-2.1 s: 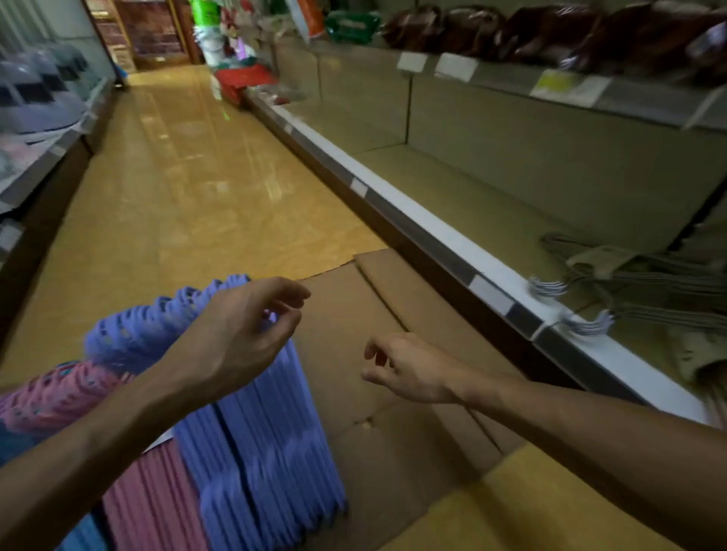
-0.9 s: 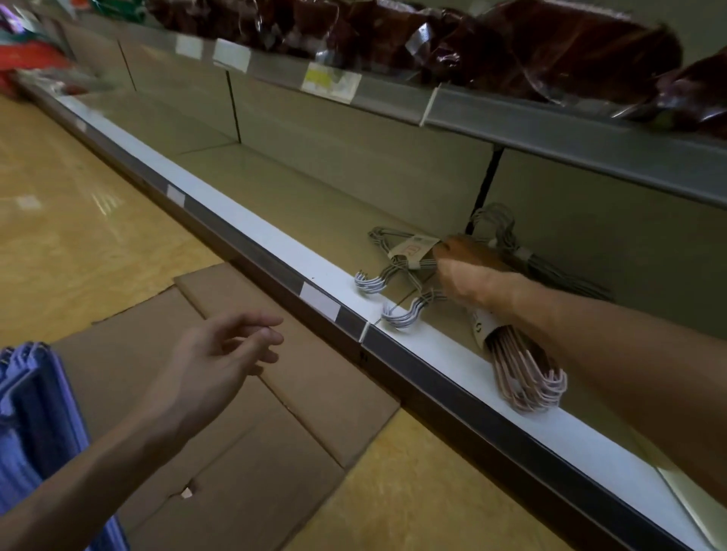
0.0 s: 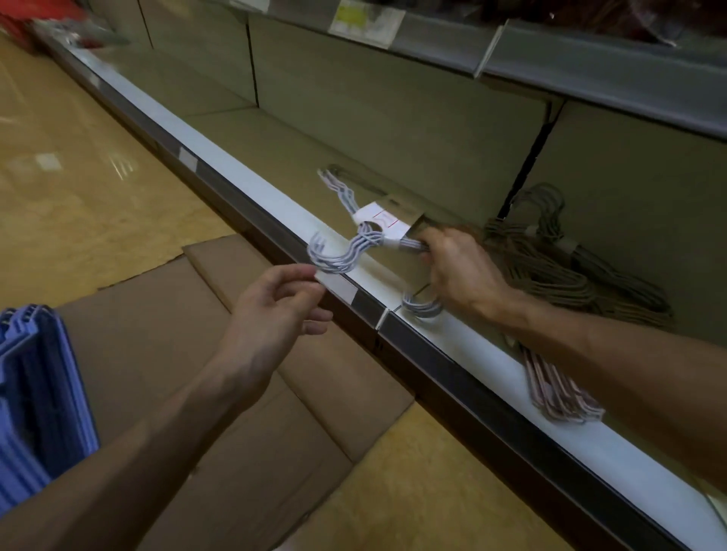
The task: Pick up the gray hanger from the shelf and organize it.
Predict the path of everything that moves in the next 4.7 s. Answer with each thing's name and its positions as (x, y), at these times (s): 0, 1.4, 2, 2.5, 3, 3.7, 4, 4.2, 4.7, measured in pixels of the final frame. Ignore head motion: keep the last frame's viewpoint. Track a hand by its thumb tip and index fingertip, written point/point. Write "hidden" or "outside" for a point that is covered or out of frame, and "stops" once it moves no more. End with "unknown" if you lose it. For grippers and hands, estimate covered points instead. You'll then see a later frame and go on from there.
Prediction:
gray wire hanger bundle with paper label: (384, 225) (62, 390) (54, 423) (62, 440) stops
gray wire hanger bundle: (437, 293) (437, 293) (437, 293) (437, 293) (437, 293) (484, 271) (478, 269) (470, 248) (309, 262)
left hand: (317, 282)/(316, 266) outside (0, 376)/outside outside (148, 345)/(174, 337) (351, 305)/(368, 302) (354, 315)/(368, 313) (334, 311)/(348, 311) (251, 255)/(229, 192)
right hand: (431, 250)/(420, 244) (97, 426)/(99, 417) (77, 454)/(76, 448) (106, 435)/(118, 426) (306, 362)/(301, 362) (503, 288)/(499, 273) (522, 293)/(521, 299) (497, 266)/(489, 273) (355, 292)/(348, 281)

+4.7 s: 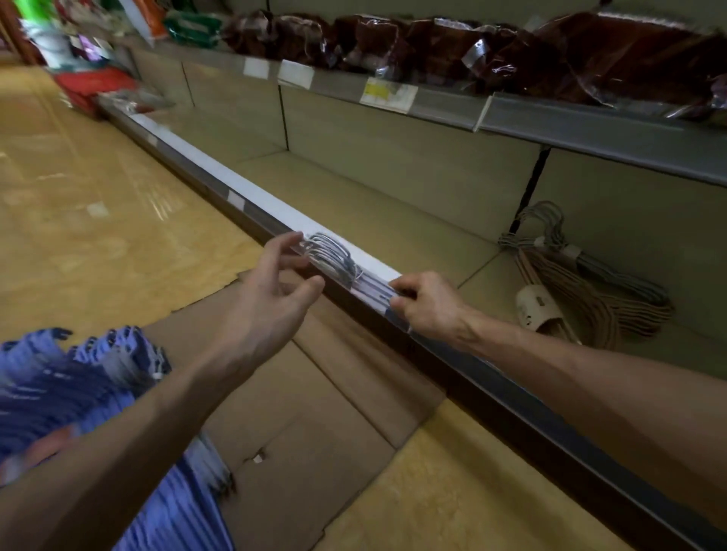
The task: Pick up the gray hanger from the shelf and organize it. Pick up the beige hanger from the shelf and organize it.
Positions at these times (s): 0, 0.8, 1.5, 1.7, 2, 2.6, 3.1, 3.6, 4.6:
gray wire hanger bundle: (354, 276) (214, 385) (193, 402) (203, 405) stops
gray wire hanger bundle with white band: (573, 253) (573, 253) (573, 253) (573, 253) (573, 253) (573, 253) (575, 253) (566, 240) (242, 315)
left hand: (320, 270)/(302, 226) (155, 349)/(161, 319) (141, 358)/(132, 338) (153, 358)/(158, 332) (198, 337)/(210, 324) (395, 302)/(403, 289) (465, 292)/(470, 288) (447, 302)/(455, 299) (216, 227)/(199, 245)
right hand: (392, 298)/(385, 291) (213, 405)/(227, 385) (195, 417)/(211, 397) (221, 411)/(226, 400) (303, 394)/(303, 393) (510, 290)/(498, 286) (591, 272)/(598, 253) (598, 260)/(600, 257) (258, 348)/(263, 337)

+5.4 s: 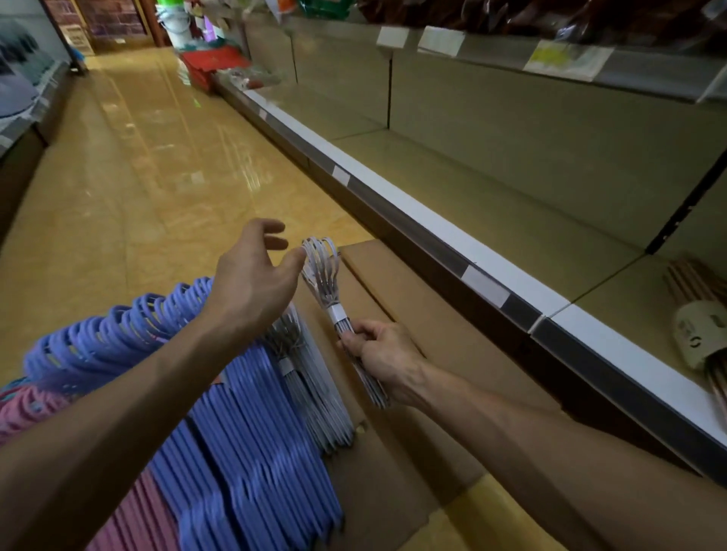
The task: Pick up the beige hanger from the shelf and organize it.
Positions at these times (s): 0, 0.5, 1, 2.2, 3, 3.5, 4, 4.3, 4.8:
gray wire hanger bundle with white band: (338, 315) (326, 349) (326, 348) hidden hidden hidden (330, 359) stops
beige-pink hanger bundle: (704, 327) (704, 327) (704, 327) (704, 327) outside (709, 318) (533, 298) (467, 284) (425, 291)
left hand: (302, 239)/(285, 222) (263, 252)/(266, 238) (278, 260)/(287, 250) (561, 324)/(581, 319) (640, 344)/(657, 345) (623, 327)/(631, 325) (505, 253)/(512, 259) (427, 267)/(415, 264) (362, 270)/(345, 261)
right hand: (343, 333)/(339, 333) (329, 362)/(327, 362) (329, 356)/(336, 367) outside outside outside (600, 339)/(609, 324) (545, 326)/(555, 301) (468, 322)/(483, 258)

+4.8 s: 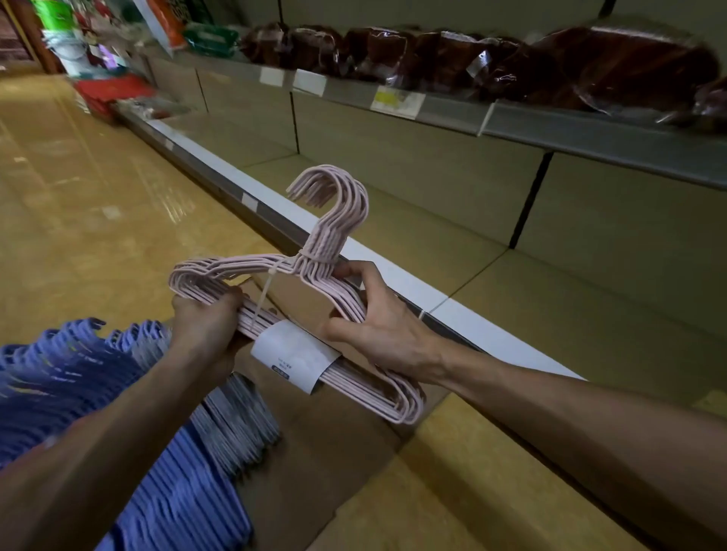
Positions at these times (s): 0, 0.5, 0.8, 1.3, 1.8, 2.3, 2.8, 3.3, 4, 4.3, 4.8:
beige-pink hanger bundle: (304, 304) (308, 314) (277, 320) (253, 339) (255, 346) (250, 354) (250, 353) (250, 353) (250, 353) (257, 347) (258, 333)
left hand: (239, 293)/(228, 286) (208, 301)/(182, 281) (164, 326)/(160, 311) (134, 377)/(145, 361) (122, 379)/(136, 364) (61, 410)/(81, 397) outside outside (162, 307)/(172, 304) (221, 292)/(211, 277) (244, 290)/(243, 269)
right hand: (317, 326)/(334, 271) (311, 336)/(325, 284) (278, 341)/(294, 292) (242, 355)/(268, 314) (237, 363)/(271, 322) (252, 372)/(264, 344) (169, 464)/(178, 450) (168, 457)/(179, 450) (275, 377)/(298, 325) (259, 386)/(284, 319) (255, 374)/(289, 325)

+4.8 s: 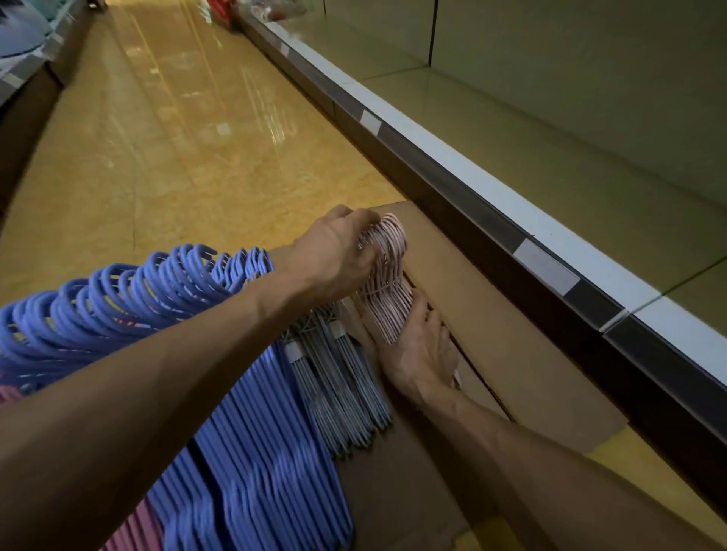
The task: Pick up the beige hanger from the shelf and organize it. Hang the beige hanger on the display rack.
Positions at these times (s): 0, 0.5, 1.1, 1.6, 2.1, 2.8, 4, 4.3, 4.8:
beige-pink hanger bundle: (389, 298) (394, 257) (330, 162) (236, 101) hidden hidden hidden hidden hidden
left hand: (379, 237)/(378, 208) (360, 188)/(344, 167) (284, 166)/(280, 175) (163, 97)/(174, 101) unknown
right hand: (368, 339)/(415, 288) (386, 282)/(429, 243) (370, 230)/(390, 145) (317, 142)/(311, 59) unknown

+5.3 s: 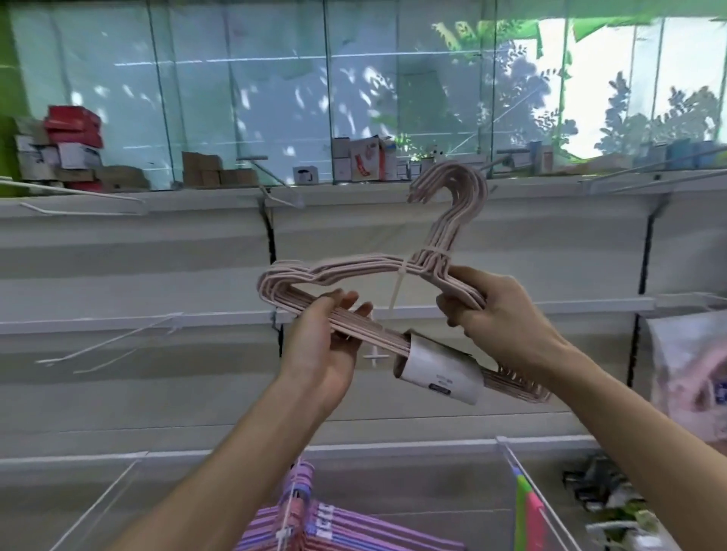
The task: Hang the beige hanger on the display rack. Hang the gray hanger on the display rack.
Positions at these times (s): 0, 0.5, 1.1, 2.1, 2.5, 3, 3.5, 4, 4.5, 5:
beige-pink hanger bundle: (406, 301) (310, 255) (301, 238) (294, 235) (293, 246) (293, 251) (282, 252) (273, 259) (273, 259) hidden
left hand: (349, 299)/(351, 295) (268, 261)/(267, 264) (254, 252)/(259, 252) (250, 252)/(257, 250) (251, 266)/(256, 265) (257, 272)/(259, 275) (272, 284)/(281, 287) (290, 268)/(301, 268) (399, 304)/(415, 308) outside
right hand: (442, 299)/(426, 282) (348, 251)/(330, 235) (329, 233)/(312, 218) (321, 223)/(307, 220) (318, 239)/(304, 233) (319, 248)/(308, 233) (315, 257)/(317, 235) (360, 283)/(365, 273) (484, 365)/(487, 357) outside

